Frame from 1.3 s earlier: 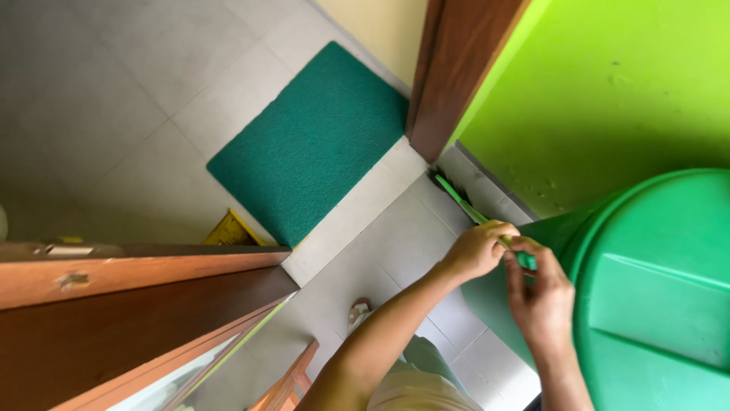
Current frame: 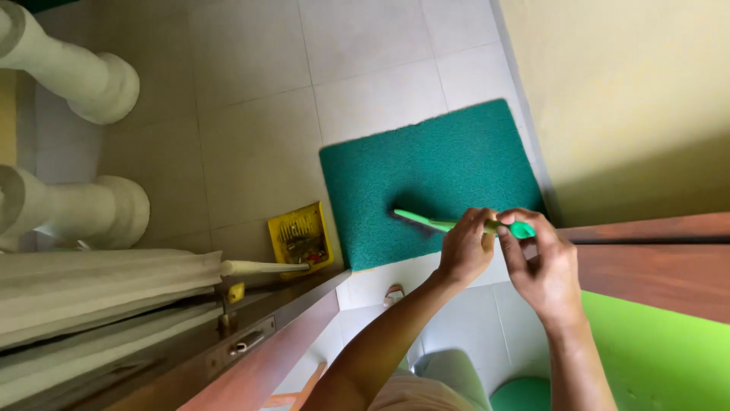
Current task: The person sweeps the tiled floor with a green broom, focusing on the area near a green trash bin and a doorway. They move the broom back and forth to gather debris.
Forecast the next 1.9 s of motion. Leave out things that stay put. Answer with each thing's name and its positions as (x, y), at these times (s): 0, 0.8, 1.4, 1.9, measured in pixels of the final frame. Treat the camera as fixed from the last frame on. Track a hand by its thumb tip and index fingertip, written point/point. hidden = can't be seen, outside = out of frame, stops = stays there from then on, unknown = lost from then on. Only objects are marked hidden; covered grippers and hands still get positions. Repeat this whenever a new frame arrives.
green broom with black bristles: (441, 225) (448, 84) (427, 73) (414, 66)
left hand: (494, 225)/(495, 218) (489, 100)/(485, 84) (473, 90)/(476, 76) (462, 95)/(462, 93)
right hand: (503, 230)/(509, 219) (505, 88)/(502, 77) (490, 76)/(487, 66) (471, 96)/(465, 88)

